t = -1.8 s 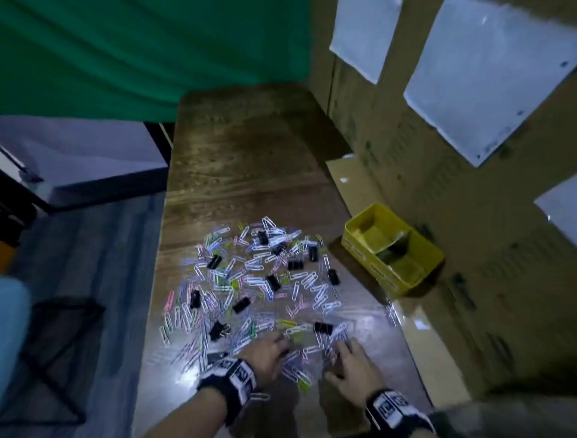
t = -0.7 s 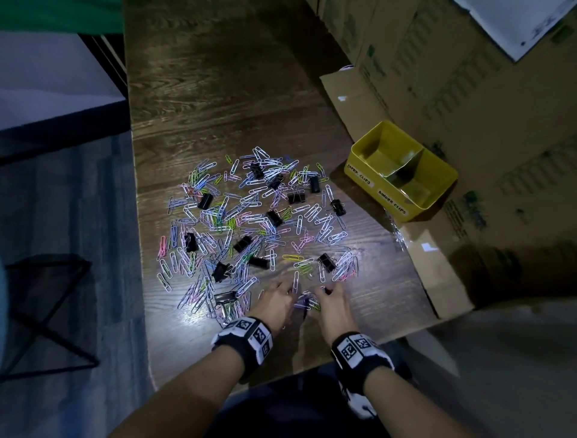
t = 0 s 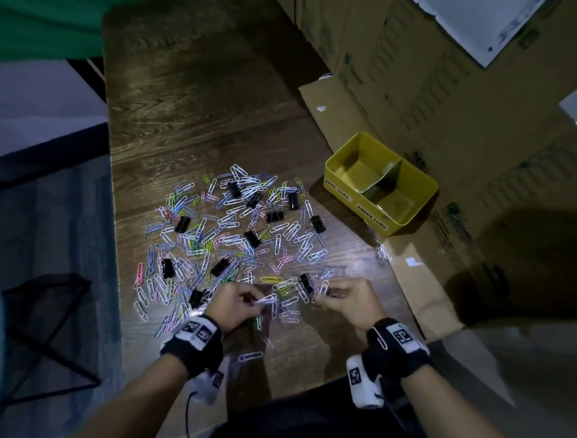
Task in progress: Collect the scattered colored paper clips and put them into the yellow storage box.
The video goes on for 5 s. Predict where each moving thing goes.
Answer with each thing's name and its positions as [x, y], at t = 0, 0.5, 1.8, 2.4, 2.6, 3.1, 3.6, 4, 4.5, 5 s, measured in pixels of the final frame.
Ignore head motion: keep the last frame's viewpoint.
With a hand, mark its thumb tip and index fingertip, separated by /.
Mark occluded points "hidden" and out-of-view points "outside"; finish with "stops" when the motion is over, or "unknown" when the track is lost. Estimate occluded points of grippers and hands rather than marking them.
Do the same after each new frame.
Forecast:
bunch of paper clips: [265, 301] [362, 141] hidden hidden hidden hidden hidden hidden hidden hidden
bunch of paper clips: [323, 290] [396, 146] hidden hidden hidden hidden hidden hidden hidden hidden
bunch of paper clips: hidden hidden hidden [305, 299] [304, 292] [289, 288] [347, 185] [336, 185] hidden hidden
bunch of paper clips: hidden hidden [324, 284] [317, 300] [320, 294] [336, 268] [370, 180] [347, 186] hidden hidden
left hand: [262, 309]/[263, 305] [356, 148]/[357, 145] [264, 269]/[270, 249] [301, 312]/[299, 292] [295, 303]/[297, 296] [292, 290]/[287, 287] [353, 186]/[350, 188] [331, 188]/[337, 186] [312, 293]/[314, 268] [307, 271]/[315, 249]
right hand: [312, 301]/[314, 285] [386, 157]/[391, 140] [329, 294]/[321, 262] [322, 304]/[312, 291] [320, 298]/[317, 290] [329, 278]/[330, 264] [360, 186]/[365, 172] [348, 188]/[349, 181] [322, 259]/[309, 256] [322, 298]/[311, 275]

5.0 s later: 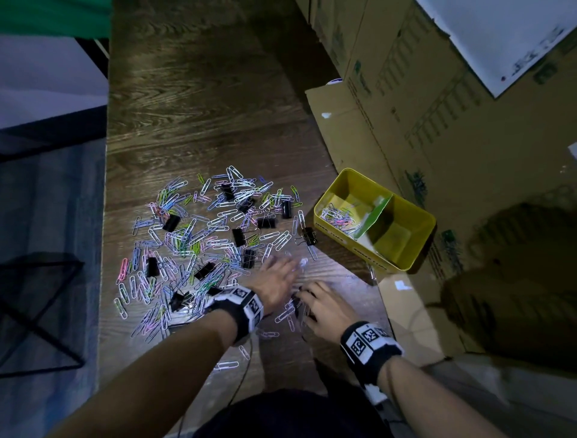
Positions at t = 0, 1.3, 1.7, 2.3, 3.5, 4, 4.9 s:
bunch of paper clips: [288, 312] [274, 311] [276, 313] [352, 186] hidden hidden hidden
black binder clip: [309, 236] [309, 236] [309, 236] hidden hidden [314, 255] [320, 252]
left hand: [291, 285]/[302, 263] [265, 312]/[275, 297] [264, 314]/[264, 306] [340, 193]/[341, 183] [284, 265]/[306, 244] [293, 252]/[306, 237] [273, 287]/[300, 262]
right hand: [304, 315]/[295, 290] [293, 316]/[293, 314] [296, 311]/[299, 320] [357, 193]/[355, 188] [323, 279]/[324, 240] [310, 293]/[310, 266] [300, 344]/[291, 304]

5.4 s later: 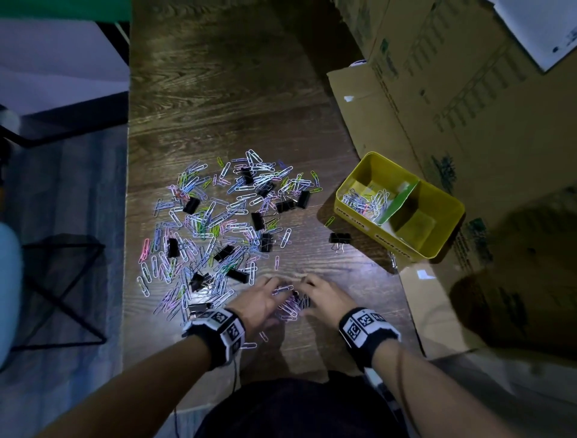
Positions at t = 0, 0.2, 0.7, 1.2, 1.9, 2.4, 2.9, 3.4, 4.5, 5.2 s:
bunch of paper clips: hidden hidden [280, 302] [274, 284] [371, 179] hidden hidden hidden hidden hidden
bunch of paper clips: [297, 302] [286, 308] [289, 300] [304, 283] [391, 173] hidden hidden hidden hidden hidden
bunch of paper clips: hidden hidden hidden hidden hidden hidden [270, 306] [268, 310] [261, 276] [370, 187]
bunch of paper clips: hidden hidden hidden hidden hidden hidden [283, 303] [281, 313] [291, 269] [379, 169]
left hand: [279, 321]/[292, 289] [277, 309]/[285, 294] [275, 302]/[289, 285] [274, 292]/[272, 289] [373, 185]/[375, 182] [279, 284]/[283, 289] [262, 324]/[259, 333] [267, 322]/[274, 287] [259, 291]/[257, 286] [367, 191]/[367, 184]
right hand: [298, 313]/[293, 283] [285, 319]/[288, 286] [298, 305]/[293, 300] [303, 291]/[307, 279] [383, 179]/[394, 171] [340, 190]/[336, 181] [276, 339]/[291, 281] [283, 322]/[279, 288] [293, 279]/[292, 263] [380, 174]/[385, 163]

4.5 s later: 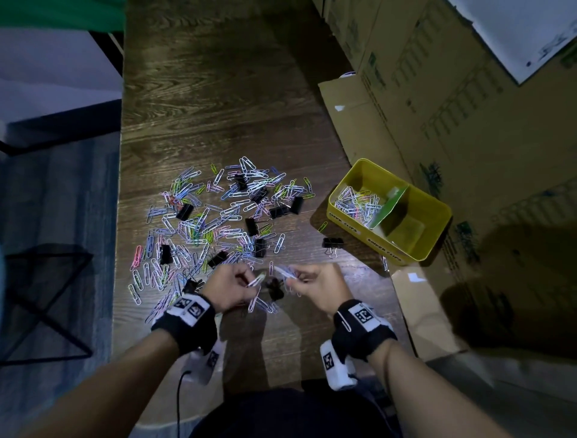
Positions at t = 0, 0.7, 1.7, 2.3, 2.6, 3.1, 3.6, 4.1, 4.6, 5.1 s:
bunch of paper clips: [256, 281] [362, 192] hidden hidden hidden hidden hidden hidden hidden hidden
bunch of paper clips: [286, 274] [370, 175] hidden hidden hidden hidden hidden hidden hidden hidden
bunch of paper clips: hidden hidden hidden hidden [210, 313] [230, 315] [224, 296] [310, 195] [366, 196] hidden
bunch of paper clips: hidden hidden hidden [236, 299] [228, 306] [242, 313] [258, 293] [345, 220] [373, 177] hidden
black binder clip: hidden hidden [227, 278] [240, 262] stops
left hand: [254, 296]/[252, 291] [359, 197]/[359, 189] [200, 320]/[203, 306] [173, 298]/[162, 287] [215, 332]/[202, 311] [218, 326]/[226, 318] [225, 308]/[218, 305] [308, 215]/[308, 206] [358, 201]/[362, 196] [193, 277]/[200, 275]
right hand: [288, 283]/[287, 267] [371, 179]/[376, 169] [231, 296]/[221, 289] [241, 310]/[249, 286] [220, 328]/[236, 289] [243, 317]/[237, 304] [254, 297]/[252, 284] [343, 225]/[353, 207] [369, 179]/[375, 169] [292, 227]/[291, 220]

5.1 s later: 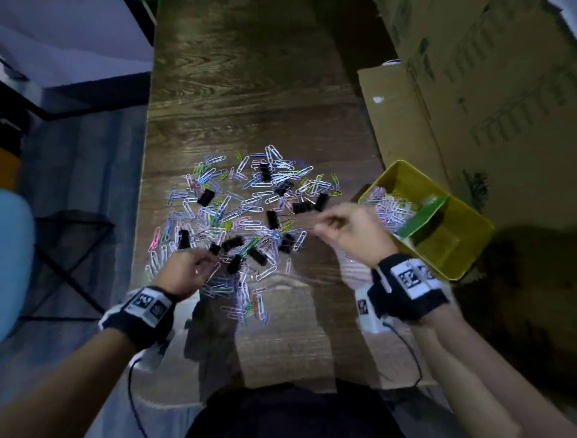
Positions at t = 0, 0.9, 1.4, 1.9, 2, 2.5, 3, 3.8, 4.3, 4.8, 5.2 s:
bunch of paper clips: hidden [240, 302] [242, 298] [233, 292] [229, 287] [350, 173] hidden hidden hidden hidden hidden
bunch of paper clips: hidden [254, 296] [257, 296] [273, 278] [278, 270] [380, 210] [408, 183] hidden hidden hidden hidden
yellow storage box: [424, 219] [424, 219] [424, 219] [424, 219] [424, 219] [424, 219] [421, 217] [394, 224] stops
left hand: [209, 267]/[216, 265] [234, 309]/[241, 294] [235, 300]/[243, 284] [230, 299]/[229, 300] [228, 292]/[227, 290] [344, 192]/[344, 186] [400, 229]/[387, 226] [221, 289]/[233, 291] [230, 288]/[245, 265] [247, 320]/[235, 290] [243, 320]/[249, 308]
right hand: [316, 228]/[316, 220] [258, 303]/[254, 290] [261, 298]/[260, 295] [271, 284]/[270, 276] [279, 279]/[280, 269] [378, 218]/[385, 206] [410, 188]/[411, 185] [281, 329]/[278, 329] [265, 299]/[265, 271] [251, 324]/[256, 284] [270, 310]/[266, 300]

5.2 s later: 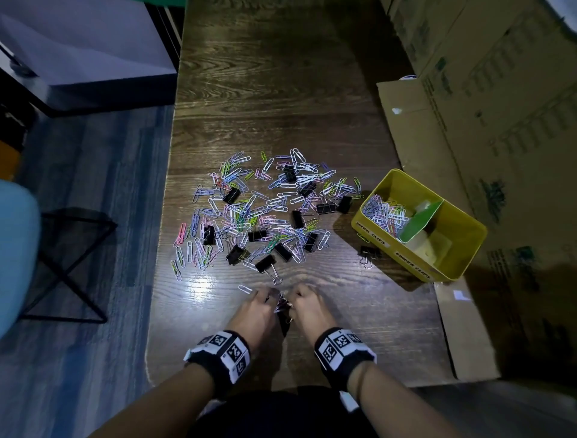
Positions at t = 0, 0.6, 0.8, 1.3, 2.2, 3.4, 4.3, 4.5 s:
bunch of paper clips: [283, 304] [282, 305] [278, 307] [279, 305] [416, 187] hidden hidden hidden
left hand: [271, 316]/[275, 306] [264, 307]/[276, 301] [264, 305]/[276, 299] [275, 307]/[275, 304] [396, 209]/[394, 204] [229, 263]/[234, 247] [207, 277]/[213, 254] [232, 301]/[253, 269]
right hand: [296, 307]/[290, 298] [294, 316]/[287, 298] [293, 310]/[292, 298] [304, 305]/[293, 295] [413, 191]/[418, 196] [267, 271]/[263, 257] [238, 265]/[206, 244] [242, 259]/[219, 234]

